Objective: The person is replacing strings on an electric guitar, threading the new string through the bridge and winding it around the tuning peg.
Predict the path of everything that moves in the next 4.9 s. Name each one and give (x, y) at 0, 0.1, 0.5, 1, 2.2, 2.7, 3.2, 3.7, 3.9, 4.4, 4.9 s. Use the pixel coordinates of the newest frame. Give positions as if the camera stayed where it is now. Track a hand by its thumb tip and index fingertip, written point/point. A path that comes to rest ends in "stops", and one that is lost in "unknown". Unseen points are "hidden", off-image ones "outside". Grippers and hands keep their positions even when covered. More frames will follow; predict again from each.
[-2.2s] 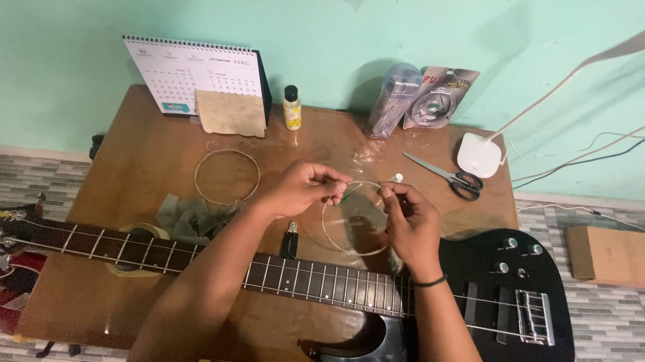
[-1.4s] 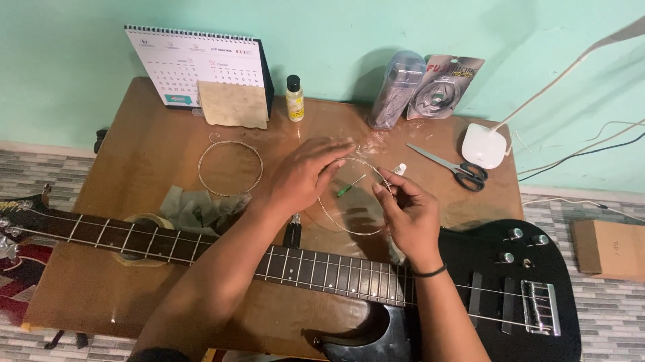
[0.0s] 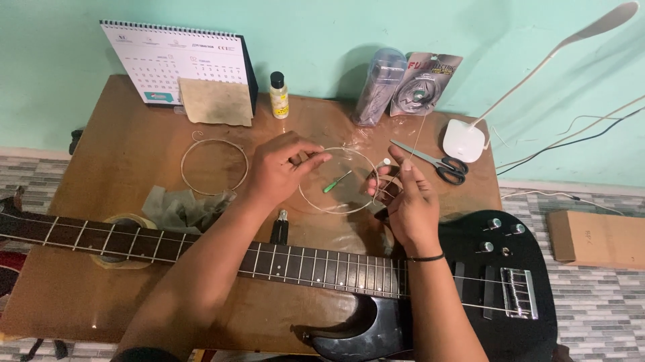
metal bass string: (338, 181) (338, 181) (339, 181) (341, 186) (341, 198) (328, 191) (332, 202) (327, 167) (319, 188) (323, 193) (330, 197)
small green screwdriver: (336, 182) (336, 182) (336, 182) (336, 182) (336, 182) (336, 182) (336, 182) (340, 156) (355, 156) stops
left hand: (326, 152)/(322, 149) (323, 150)/(318, 146) (321, 147)/(318, 143) (329, 157)/(326, 151) (330, 163)/(333, 175) (322, 166)/(319, 164) (329, 162)/(325, 170) (310, 146)/(309, 154) (305, 138)/(300, 148) (308, 138)/(307, 142) (317, 148)/(317, 153)
right hand: (406, 164)/(394, 149) (405, 165)/(398, 151) (398, 167)/(399, 151) (364, 198)/(366, 186) (448, 163)/(408, 149) (376, 179)/(368, 171) (364, 183)/(352, 206) (480, 184)/(451, 158) (442, 172)/(413, 153) (358, 192)/(375, 166) (337, 199)/(352, 215)

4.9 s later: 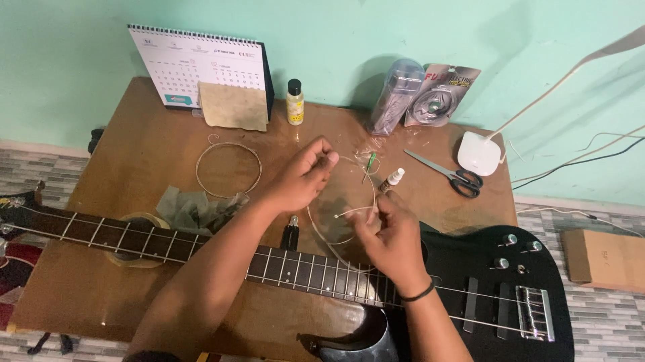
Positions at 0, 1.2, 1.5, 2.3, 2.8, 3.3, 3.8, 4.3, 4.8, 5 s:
metal bass string: (345, 206) (352, 214) (341, 307) outside (257, 344) outside outside outside (280, 271) (275, 303)
left hand: (333, 157)/(333, 162) (330, 166)/(334, 173) (301, 243)/(310, 251) outside (209, 352)/(225, 355) outside outside outside (190, 347)/(230, 319) outside
right hand: (352, 209)/(367, 226) (353, 230)/(378, 248) (500, 338)/(426, 327) outside outside outside/(445, 358) outside outside outside outside

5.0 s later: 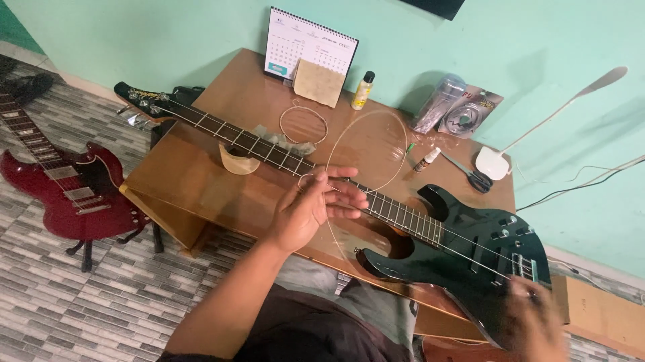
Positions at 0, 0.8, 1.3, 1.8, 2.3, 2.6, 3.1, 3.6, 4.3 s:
metal bass string: (358, 181) (353, 216) (373, 231) (365, 239) (369, 234) (351, 258) (397, 244) (401, 242) (381, 261)
left hand: (322, 178)/(355, 175) (340, 189)/(390, 192) (361, 226)/(387, 215) (374, 228)/(379, 222) (373, 235)/(375, 222) (381, 274)/(391, 251) (392, 265)/(393, 248) (392, 248)/(391, 247) (381, 263)/(385, 254)
right hand: (511, 283)/(509, 277) (374, 245)/(361, 247) (381, 250)/(365, 254) (363, 256)/(368, 268) (389, 246)/(386, 240) (399, 246)/(396, 246) (401, 255)/(396, 251) (404, 254)/(400, 248) (387, 251)/(395, 252)

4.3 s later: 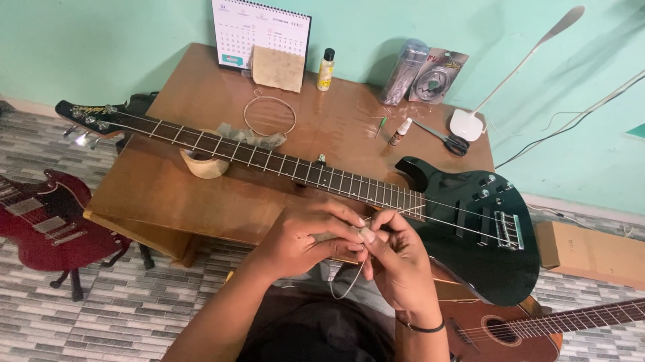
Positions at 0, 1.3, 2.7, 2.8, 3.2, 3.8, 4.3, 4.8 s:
metal bass string: (359, 246) (260, 216) (314, 233) (325, 233) (350, 238) (348, 233) (340, 224) (340, 226)
grey cleaning cloth: (258, 139) (258, 139) (330, 231) (341, 233) (366, 239) (363, 234) (362, 248) (365, 231)
left hand: (358, 249)/(360, 239) (257, 214)/(261, 213) (320, 221)/(319, 226) (327, 224)/(321, 236) (368, 236)/(365, 238) (369, 229)/(360, 233) (380, 229)/(366, 232) (367, 219)/(345, 229)
right hand: (365, 234)/(374, 234) (344, 153)/(347, 160) (335, 230)/(335, 219) (344, 232)/(344, 228) (376, 241)/(378, 241) (372, 236)/(368, 236) (372, 228)/(353, 233) (373, 230)/(382, 243)

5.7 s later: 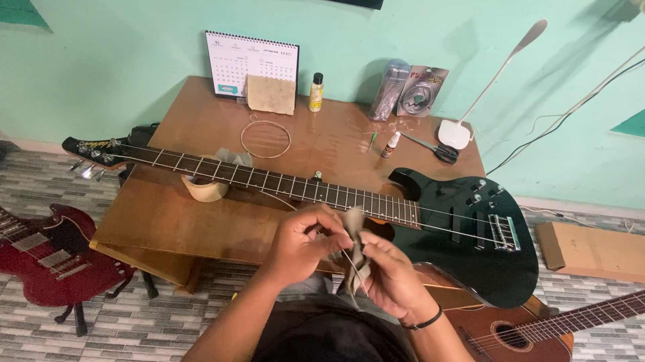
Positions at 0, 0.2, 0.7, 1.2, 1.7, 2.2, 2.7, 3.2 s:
grey cleaning cloth: (356, 251) (356, 258) (360, 270) (372, 270) (360, 256) (376, 285) (373, 290) (376, 295)
left hand: (351, 243)/(344, 237) (355, 256)/(349, 247) (352, 269)/(349, 261) (361, 271)/(352, 269) (357, 264)/(342, 268) (363, 274)/(356, 276) (360, 290)/(354, 288) (360, 286)/(349, 285)
right hand: (361, 245)/(358, 252) (358, 244)/(354, 262) (358, 263)/(355, 275) (361, 261)/(372, 269) (364, 264)/(381, 278) (377, 271)/(364, 260) (371, 269)/(377, 281) (364, 275)/(367, 292)

